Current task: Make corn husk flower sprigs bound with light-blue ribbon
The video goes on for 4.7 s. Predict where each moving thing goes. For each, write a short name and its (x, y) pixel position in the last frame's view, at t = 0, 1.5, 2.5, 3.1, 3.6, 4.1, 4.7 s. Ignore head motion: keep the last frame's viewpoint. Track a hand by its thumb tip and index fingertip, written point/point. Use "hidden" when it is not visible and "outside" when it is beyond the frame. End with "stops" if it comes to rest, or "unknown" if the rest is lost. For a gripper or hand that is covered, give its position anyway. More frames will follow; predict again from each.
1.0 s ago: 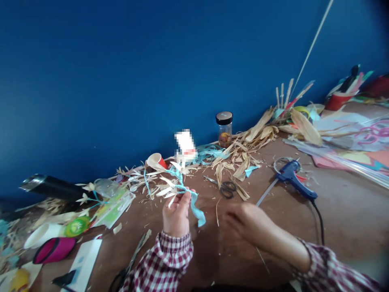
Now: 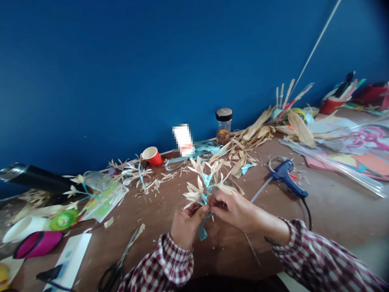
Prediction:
corn husk flower sprig with light-blue ribbon: (204, 189) (209, 191) (208, 193) (205, 195) (199, 198) (197, 201) (192, 201)
left hand: (208, 207)/(210, 206) (200, 219)/(202, 217) (203, 211)/(203, 213) (207, 217)/(206, 223) (201, 217)/(201, 221) (196, 221)/(196, 222) (199, 220)/(197, 219)
right hand: (211, 207)/(215, 210) (207, 205)/(212, 210) (203, 201)/(208, 208) (201, 206)/(204, 212) (203, 207)/(201, 213) (205, 212)/(207, 222) (208, 223)/(205, 228)

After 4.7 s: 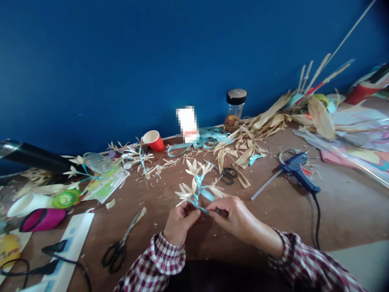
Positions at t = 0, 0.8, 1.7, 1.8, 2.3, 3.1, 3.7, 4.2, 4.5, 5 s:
corn husk flower sprig with light-blue ribbon: (196, 190) (192, 191) (182, 198) (182, 199) (181, 204) (198, 193) (202, 193) (202, 193) (202, 194) (204, 197)
left hand: (203, 210)/(200, 208) (205, 206)/(204, 202) (205, 207)/(201, 208) (205, 208)/(199, 208) (205, 206)/(201, 204) (207, 209)/(204, 210) (209, 208)/(204, 211) (209, 210)/(208, 205) (208, 213)/(208, 206) (210, 215)/(210, 208)
right hand: (212, 213)/(208, 218) (216, 216)/(213, 220) (213, 218)/(212, 221) (213, 218)/(212, 223) (213, 221)/(209, 225) (214, 225)/(213, 230) (214, 222)/(214, 225) (216, 220)/(216, 223) (216, 218)/(217, 227) (212, 224)/(213, 226)

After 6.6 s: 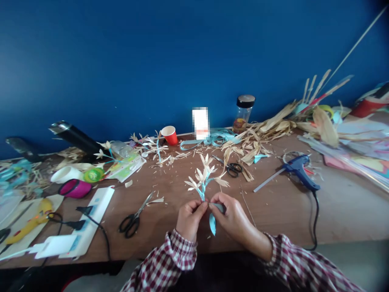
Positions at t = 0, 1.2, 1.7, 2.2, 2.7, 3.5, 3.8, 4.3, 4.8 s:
corn husk flower sprig with light-blue ribbon: (203, 183) (200, 162) (193, 158) (184, 157) (181, 160) (192, 165) (198, 168) (202, 165) (198, 167)
left hand: (207, 203)/(209, 204) (202, 173)/(201, 171) (197, 173)/(192, 167) (191, 170)/(186, 165) (192, 172)/(187, 170) (205, 179)/(200, 177) (212, 185)/(206, 181) (211, 183)/(207, 178) (207, 181)/(206, 178)
right hand: (212, 205)/(213, 209) (209, 175)/(210, 180) (212, 172)/(213, 178) (214, 171)/(214, 174) (218, 166)/(219, 167) (213, 168)/(212, 167) (205, 179)/(209, 181) (208, 177)/(210, 181) (207, 184)/(209, 187)

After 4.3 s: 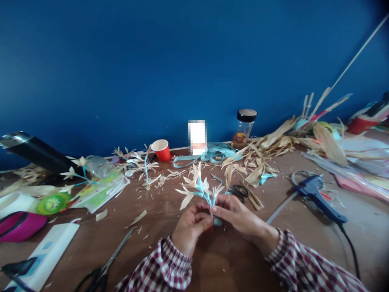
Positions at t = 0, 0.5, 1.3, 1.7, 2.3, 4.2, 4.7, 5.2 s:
corn husk flower sprig with light-blue ribbon: (201, 191) (197, 192) (193, 195) (196, 197) (198, 196) (197, 198) (197, 206) (195, 209)
left hand: (214, 218)/(208, 208) (209, 215)/(206, 208) (208, 213)/(208, 208) (212, 217)/(206, 223) (208, 208)/(209, 206) unknown
right hand: (211, 211)/(213, 214) (208, 218)/(211, 222) (210, 220)/(212, 226) (208, 209)/(211, 212) (207, 206)/(210, 213) (203, 215)/(207, 207) (204, 212)/(206, 210) (205, 214)/(205, 213)

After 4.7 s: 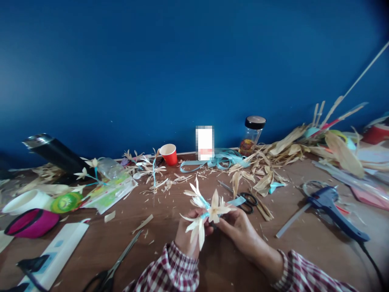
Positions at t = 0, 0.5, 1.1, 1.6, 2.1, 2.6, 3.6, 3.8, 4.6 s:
corn husk flower sprig with light-blue ribbon: (205, 213) (204, 216) (217, 195) (215, 202) (210, 209) (209, 205) (208, 206) (208, 205) (212, 199)
left hand: (207, 212)/(205, 214) (207, 211)/(205, 218) (210, 212)/(208, 210) (204, 211)/(209, 207) (204, 214)/(209, 216) (205, 212)/(210, 216) (203, 212)/(206, 210) (203, 212)/(206, 212) (205, 209)/(194, 198)
right hand: (213, 220)/(215, 218) (214, 222)/(214, 220) (220, 210)/(215, 211) (219, 220)/(213, 218) (219, 218)/(218, 224) (218, 216)/(217, 217) (217, 219)/(218, 222) (216, 219)/(215, 221) (220, 213)/(216, 214)

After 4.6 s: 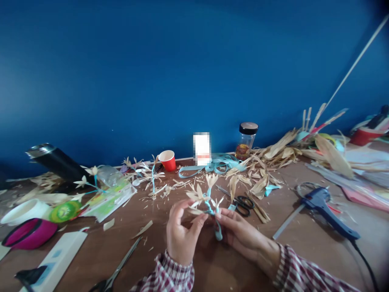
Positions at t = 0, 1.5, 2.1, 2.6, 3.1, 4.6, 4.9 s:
corn husk flower sprig with light-blue ribbon: (208, 203) (209, 208) (211, 208) (192, 193) (192, 192) (198, 196) (199, 196)
left hand: (202, 213)/(192, 202) (213, 226)/(213, 229) (214, 226)/(212, 229) (197, 207)/(197, 210) (197, 208)/(196, 212) (206, 217)/(208, 223) (207, 218)/(207, 222)
right hand: (216, 216)/(213, 217) (225, 192)/(224, 188) (242, 156)/(245, 159) (335, 126)/(341, 143) (269, 167)/(264, 168) (206, 212)/(206, 211) (206, 211)/(207, 211)

